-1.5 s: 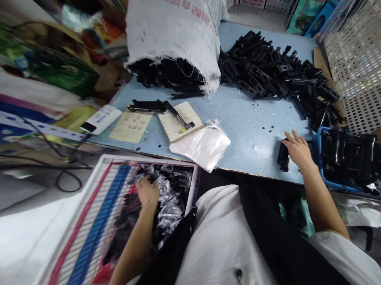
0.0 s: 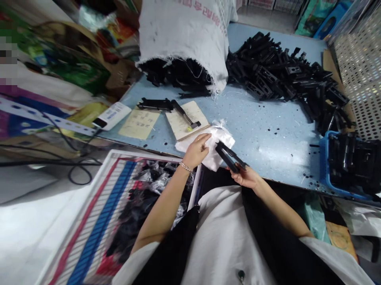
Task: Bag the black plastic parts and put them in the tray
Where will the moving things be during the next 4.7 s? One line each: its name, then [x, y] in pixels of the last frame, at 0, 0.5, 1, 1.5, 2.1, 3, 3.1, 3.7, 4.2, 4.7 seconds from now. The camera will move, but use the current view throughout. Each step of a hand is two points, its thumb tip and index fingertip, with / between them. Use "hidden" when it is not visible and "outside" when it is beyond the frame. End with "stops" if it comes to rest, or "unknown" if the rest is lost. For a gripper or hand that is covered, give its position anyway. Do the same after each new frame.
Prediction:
black plastic part: [230, 157] [220, 148] hidden hidden hidden hidden hidden hidden hidden hidden
black plastic part: hidden hidden hidden hidden [271, 129] [255, 132] [254, 129] [266, 156] stops
black plastic part: hidden hidden hidden hidden hidden hidden hidden [280, 96] [266, 129] [256, 138]
clear plastic bag: [213, 152] [218, 146] hidden hidden hidden hidden hidden hidden hidden hidden
left hand: [208, 148]/[213, 136] [228, 174]/[240, 159] unknown
right hand: [233, 164]/[231, 167] [226, 159]/[229, 163] [243, 158]/[240, 155] [270, 92]/[275, 78] [277, 122]/[272, 117] [253, 153]/[255, 158] [256, 142]/[256, 149] [273, 116]/[277, 105] [266, 123]/[264, 128] [257, 126]/[255, 125]

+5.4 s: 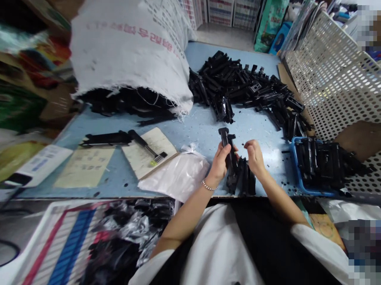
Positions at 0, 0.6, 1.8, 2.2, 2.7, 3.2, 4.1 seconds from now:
black plastic part: [228, 150] [221, 152] [236, 174] stops
black plastic part: hidden hidden [228, 157] [214, 157] [222, 172] stops
black plastic part: hidden hidden [226, 115] [226, 115] [226, 113] [219, 152] hidden
left hand: [230, 144]/[233, 144] [223, 144]/[221, 145] [222, 146]/[227, 144] [213, 142]/[212, 143] [220, 162]/[216, 154] unknown
right hand: [246, 147]/[242, 151] [226, 172]/[228, 172] [241, 151]/[239, 151] [221, 175]/[223, 171] [226, 119]/[228, 115] [237, 151]/[232, 147] [224, 193]/[224, 194]

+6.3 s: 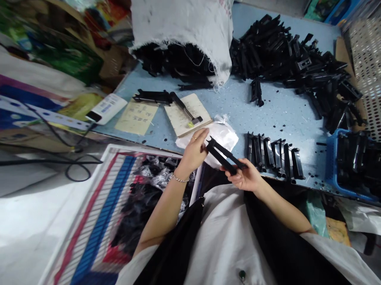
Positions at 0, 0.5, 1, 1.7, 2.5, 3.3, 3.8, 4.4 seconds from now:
black plastic part: [266, 153] [266, 153] [266, 153] [266, 153] [266, 153] [266, 153] [266, 150] [255, 139]
black plastic part: [253, 149] [253, 149] [250, 151] [234, 131] [230, 150] [205, 158] [147, 181] hidden
black plastic part: [225, 156] [209, 149] [147, 175] hidden hidden hidden hidden hidden
clear plastic bag: [213, 147] [209, 145] [147, 173] hidden hidden hidden hidden hidden
clear plastic bag: hidden hidden hidden [219, 149] [220, 144] [203, 157] [146, 179] hidden
right hand: [238, 159]/[227, 166] [226, 176]/[222, 162] [252, 158]/[256, 157] [234, 140]/[236, 142] [234, 157]/[234, 162] [233, 166]/[229, 159] [266, 159]/[267, 151] [254, 149]/[252, 145]

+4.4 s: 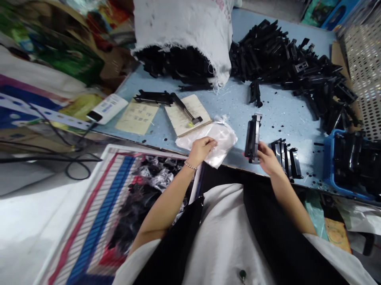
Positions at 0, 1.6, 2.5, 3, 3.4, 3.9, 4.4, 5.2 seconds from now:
black plastic part: [279, 154] [273, 160] [242, 138] [244, 143] [236, 136] [241, 135] [235, 139] [233, 154]
clear plastic bag: hidden hidden [216, 142] [219, 148] [219, 148] [220, 148] [218, 149] [217, 145]
right hand: [252, 148]/[250, 145] [276, 149]/[266, 147] [239, 148]/[236, 150] [242, 153]/[238, 156] [237, 149]/[234, 150] [239, 148]/[235, 149] [234, 151]/[231, 151] [239, 161]/[232, 166]

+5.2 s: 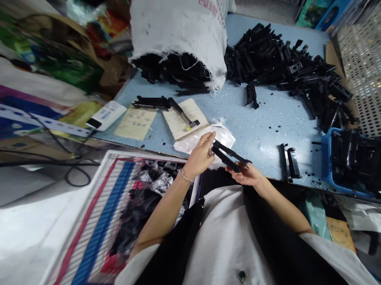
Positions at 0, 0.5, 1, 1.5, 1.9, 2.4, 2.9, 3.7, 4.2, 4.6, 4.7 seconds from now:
black plastic part: [289, 162] [289, 162] [286, 157] [244, 145] [239, 143] [239, 138] [268, 160] [266, 158] [122, 213] hidden hidden
black plastic part: [229, 156] [172, 157] hidden hidden hidden hidden hidden hidden hidden hidden hidden
black plastic part: [252, 95] [252, 95] [252, 95] [252, 95] [252, 95] [252, 95] [252, 95] [252, 95] [252, 95] [254, 91] [252, 104]
clear plastic bag: [214, 147] [169, 155] hidden hidden hidden hidden hidden hidden hidden hidden hidden
clear plastic bag: hidden hidden hidden [216, 146] [219, 153] [219, 148] [240, 152] [261, 157] [121, 213] hidden hidden
left hand: [211, 156]/[217, 133] [191, 171]/[192, 162] [165, 179]/[161, 176] [221, 154]/[222, 156] [222, 153]/[217, 154] [215, 150]/[215, 148] [225, 153]/[227, 151] [258, 179]/[275, 169] [187, 187]/[188, 182] unknown
right hand: [236, 162]/[230, 168] [244, 165]/[238, 157] [288, 169]/[287, 169] [244, 157]/[242, 157] [238, 156]/[234, 156] [237, 149]/[236, 149] [267, 170]/[256, 172] [264, 171]/[263, 174] [252, 117]/[253, 111] [252, 96]/[253, 97] [260, 104]/[250, 111]

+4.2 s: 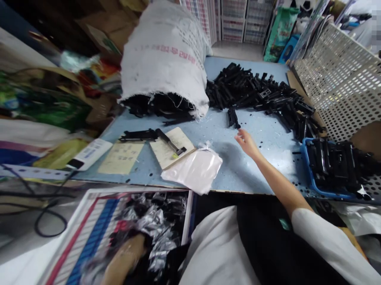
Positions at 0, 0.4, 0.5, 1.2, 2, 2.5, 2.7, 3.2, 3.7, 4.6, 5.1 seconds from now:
black plastic part: [233, 118] [233, 115] [233, 125] [248, 156] [245, 170] [259, 162] stops
black plastic part: hidden hidden hidden hidden [294, 118] [250, 145] [252, 156] [239, 147] [240, 169] [245, 166] [245, 166]
black plastic part: hidden hidden hidden hidden hidden [286, 114] [286, 114] [286, 114] [282, 114] [243, 137] [234, 162]
right hand: [233, 138]/[234, 131] [232, 119]/[234, 119] [239, 125]/[232, 132] [255, 149]/[253, 156] [285, 114]/[284, 116] [250, 155]/[249, 148] [254, 140]/[254, 141] [237, 167]/[240, 167] [277, 111]/[275, 114] [242, 158]/[242, 158] [293, 119]/[294, 118]

